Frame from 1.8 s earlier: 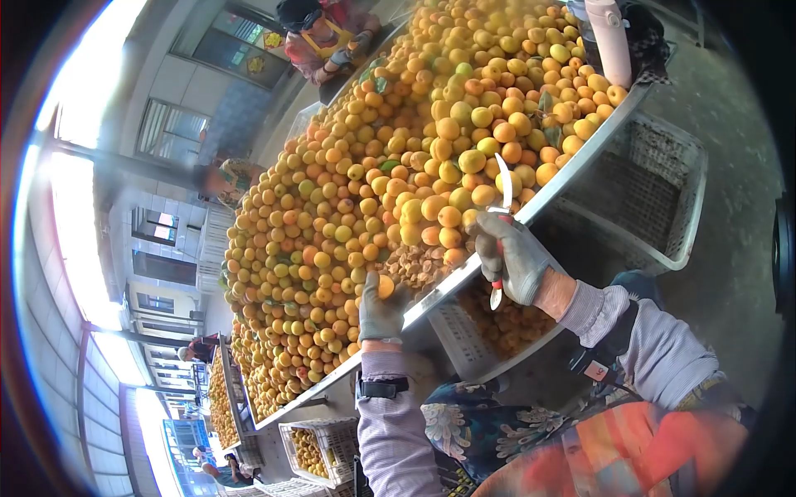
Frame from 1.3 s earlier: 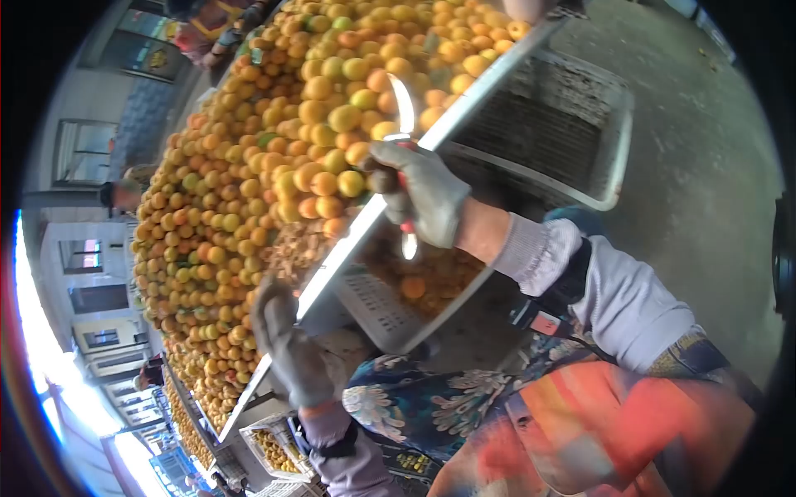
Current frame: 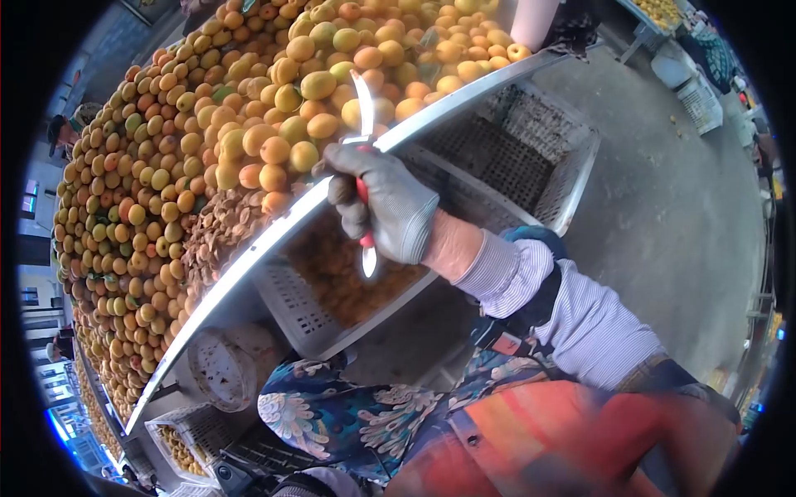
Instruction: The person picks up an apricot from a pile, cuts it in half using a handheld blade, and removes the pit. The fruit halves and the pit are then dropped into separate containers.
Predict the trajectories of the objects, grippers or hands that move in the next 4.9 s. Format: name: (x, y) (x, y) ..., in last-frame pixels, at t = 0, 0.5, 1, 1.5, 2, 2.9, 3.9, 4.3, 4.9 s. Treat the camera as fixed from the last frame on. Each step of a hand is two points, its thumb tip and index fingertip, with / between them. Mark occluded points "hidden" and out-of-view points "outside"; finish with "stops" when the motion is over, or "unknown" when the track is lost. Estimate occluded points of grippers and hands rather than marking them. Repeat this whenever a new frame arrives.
red-handled curved knife: (364, 162) (356, 168) (359, 168) (349, 186) (343, 198) (453, 95) (326, 234) (305, 258) (346, 149)
yellow-orange apricot: (356, 114) (356, 114) (356, 114) (356, 114) (356, 114) (358, 113) (270, 241) (269, 255) (340, 263)
right hand: (335, 149)/(328, 173) (325, 159)/(318, 187) (329, 164)/(325, 185) (317, 188)/(319, 210) (314, 204)/(316, 223) (435, 75)/(415, 86) (310, 259)/(313, 260) (293, 285)/(302, 288) (326, 136)/(298, 170)

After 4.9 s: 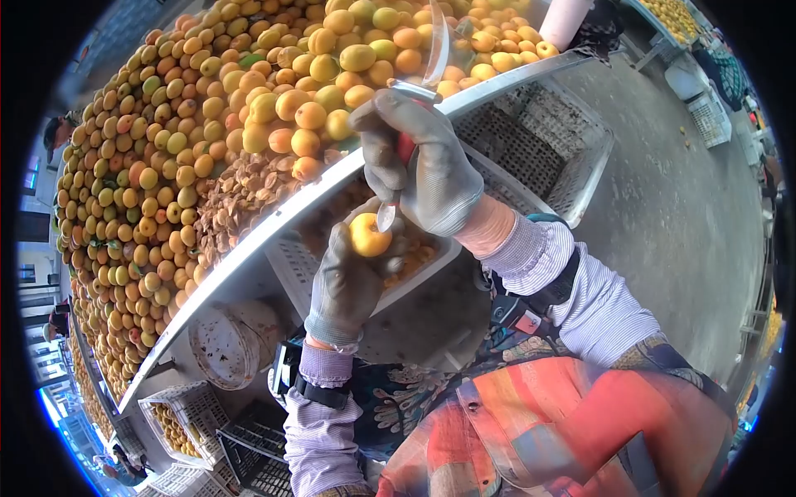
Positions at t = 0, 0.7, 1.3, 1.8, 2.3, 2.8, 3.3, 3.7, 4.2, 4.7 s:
red-handled curved knife: (413, 112) (380, 161) (408, 131) (409, 117) (399, 121) (389, 114) (391, 115) (353, 216) (357, 229) (360, 233)
yellow-orange apricot: (369, 234) (373, 239) (365, 239) (368, 232) (371, 233) (374, 238) (354, 234) (292, 223) (299, 221) (304, 224)
left hand: (333, 223)/(373, 199) (337, 222)/(386, 206) (326, 235)/(368, 212) (341, 226)/(374, 201) (387, 240)/(383, 223) (342, 228)/(389, 223) (337, 225)/(358, 210) (299, 244)/(283, 200) (280, 237)/(298, 198) (295, 228)/(309, 200)
right hand: (395, 96)/(360, 126) (331, 166)/(321, 188) (388, 104)/(374, 125) (374, 106)/(350, 141) (349, 119)/(336, 150) (365, 100)/(351, 135) (357, 102)/(349, 135) (331, 245)/(330, 245) (348, 258)/(354, 258) (350, 265)/(354, 262)

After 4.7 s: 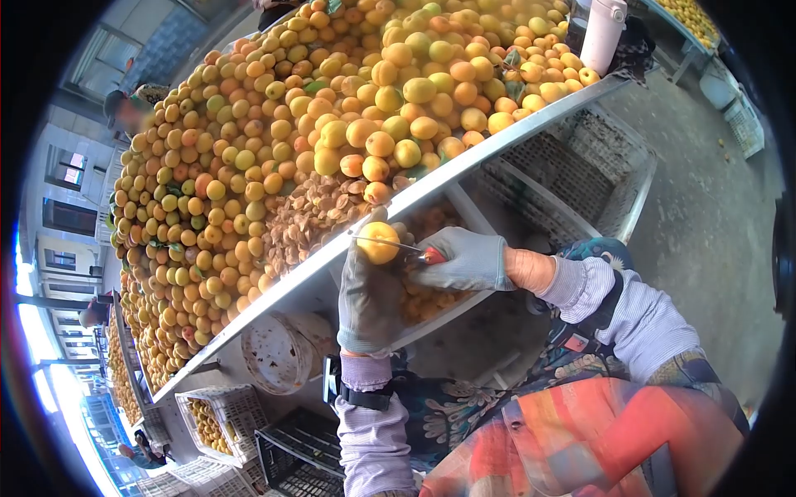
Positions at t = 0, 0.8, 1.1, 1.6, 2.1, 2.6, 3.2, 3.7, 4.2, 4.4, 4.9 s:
red-handled curved knife: (427, 253) (431, 261) (432, 262) (439, 260) (442, 263) (441, 265) (442, 259) (439, 260) (434, 258) (432, 272) (448, 223)
yellow-orange apricot: (378, 242) (391, 248) (387, 250) (398, 258) (405, 257) (402, 255) (411, 248) (409, 250) (401, 244) (405, 244) (395, 242)
left hand: (372, 246)/(381, 221) (371, 249)/(391, 229) (374, 251)/(386, 226) (415, 264)/(407, 238) (419, 261)/(407, 233) (417, 254)/(407, 226) (420, 256)/(415, 226) (426, 258)/(413, 227) (420, 254)/(408, 228) (408, 250)/(409, 230) (401, 250)/(402, 229)
right hand: (417, 281)/(420, 280) (415, 280)/(423, 276) (419, 288)/(429, 285) (431, 286)/(444, 284) (429, 289)/(434, 281) (423, 287)/(425, 279) (421, 281)/(426, 274) (422, 275)/(424, 275) (420, 277)/(425, 270) (421, 303)/(426, 309) (421, 239)/(418, 227)

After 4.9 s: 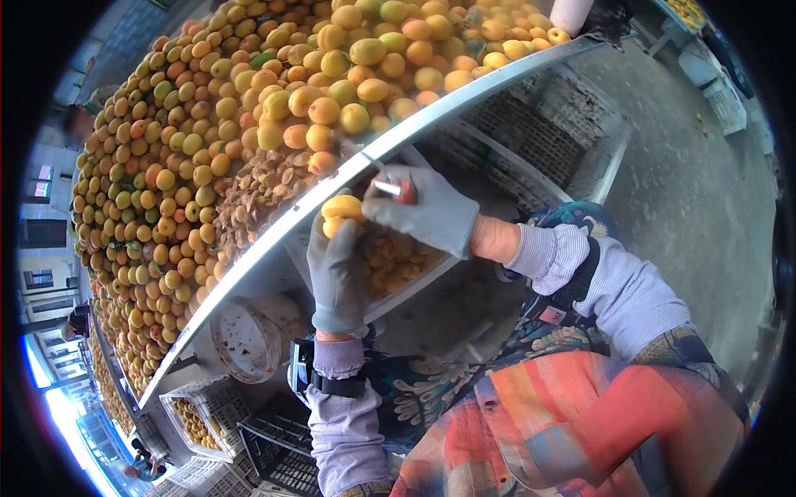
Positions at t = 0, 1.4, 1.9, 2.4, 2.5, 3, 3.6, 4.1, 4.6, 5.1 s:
red-handled curved knife: (398, 190) (395, 170) (443, 107) (419, 127) (416, 133) (427, 130) (414, 135) (419, 136) (414, 136) (420, 124)
yellow-orange apricot: (343, 215) (360, 204) (387, 224) (406, 236) (407, 238) (403, 239) (409, 241) stops
left hand: (349, 224)/(350, 201) (377, 229)/(351, 193) (390, 236)/(385, 203) (416, 244)/(421, 216) (411, 242)/(421, 219) (402, 240)/(410, 214) (416, 244)/(417, 219) (420, 248)/(412, 218) (421, 249)/(402, 218) (421, 235)/(401, 214)
right hand: (368, 210)/(366, 197) (370, 181)/(359, 188) (421, 110)/(376, 126) (375, 134)/(357, 160) (371, 142)/(354, 167) (396, 120)/(390, 145) (379, 138)/(380, 165) (384, 137)/(387, 156) (382, 145)/(384, 162) (387, 114)/(378, 138)

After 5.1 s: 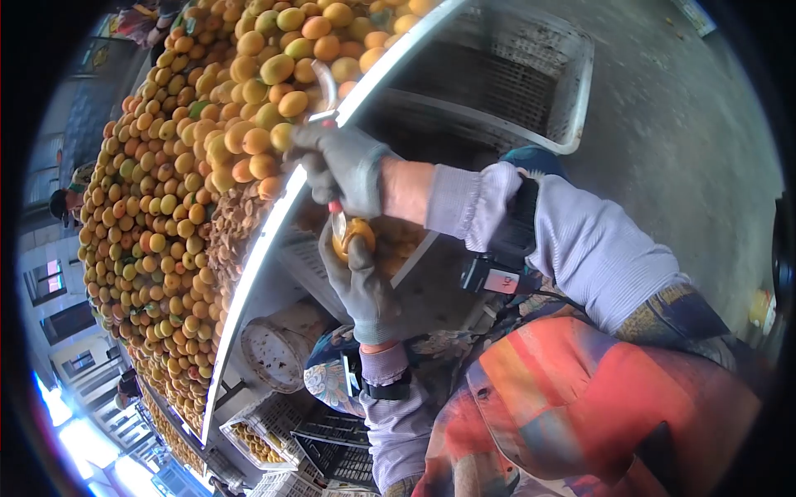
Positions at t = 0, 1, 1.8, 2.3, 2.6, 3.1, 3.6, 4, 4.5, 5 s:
red-handled curved knife: (328, 127) (332, 101) (334, 116) (301, 164) (311, 209) (314, 226) (339, 224) stops
yellow-orange apricot: (353, 239) (241, 262) hidden hidden hidden hidden hidden hidden hidden hidden
yellow apricot: (220, 150) (220, 150) (220, 145) (219, 193) (250, 226) (259, 234) (284, 227) (280, 228) (281, 227) (290, 224)
left hand: (356, 235)/(344, 215) (216, 263)/(226, 247) (228, 158)/(215, 132) (207, 215)/(214, 184) (237, 256)/(245, 219) (284, 241)/(246, 213) (280, 237)/(276, 210) (281, 238)/(268, 209) (298, 236)/(266, 203) (329, 225)/(285, 199)
right hand: (294, 131)/(293, 157) (297, 100)/(293, 124) (299, 118)/(303, 144) (278, 191)/(291, 202) (298, 236)/(309, 237) (309, 250)/(318, 249) (324, 244)/(329, 237) (318, 260)/(330, 255) (325, 252)/(330, 252) (327, 243)/(332, 250)

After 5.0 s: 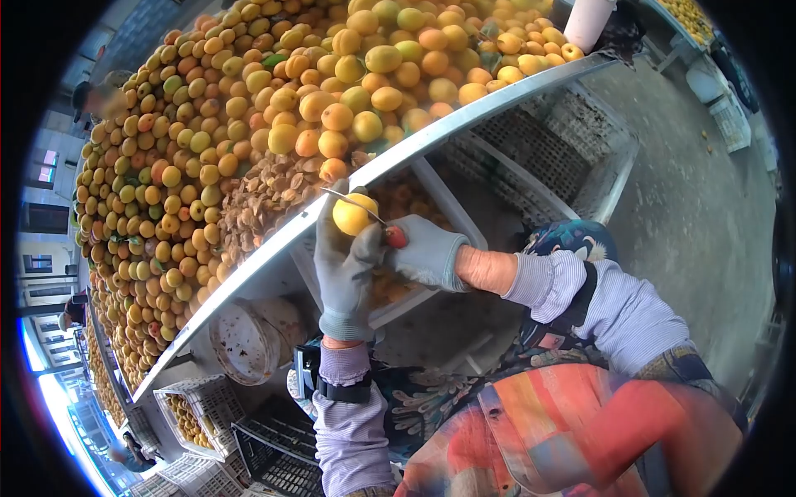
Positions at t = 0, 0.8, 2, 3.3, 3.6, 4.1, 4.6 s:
red-handled curved knife: (389, 232) (392, 241) (389, 245) (387, 236) (390, 238) (395, 249) (396, 237)
yellow apricot: (354, 214) (373, 217) (377, 219) (381, 219) (392, 222) (383, 228) (359, 226)
left hand: (393, 231)/(362, 187) (366, 220)/(378, 202) (358, 216)/(376, 205) (374, 221)/(376, 208) (374, 214)/(385, 210) (361, 218)/(377, 223) (357, 223)/(345, 203)
right hand: (378, 248)/(375, 257) (379, 257)/(378, 259) (383, 258)/(382, 258) (381, 255)/(384, 254) (385, 254)/(388, 253) (388, 286)/(391, 292) (380, 258)/(379, 252)

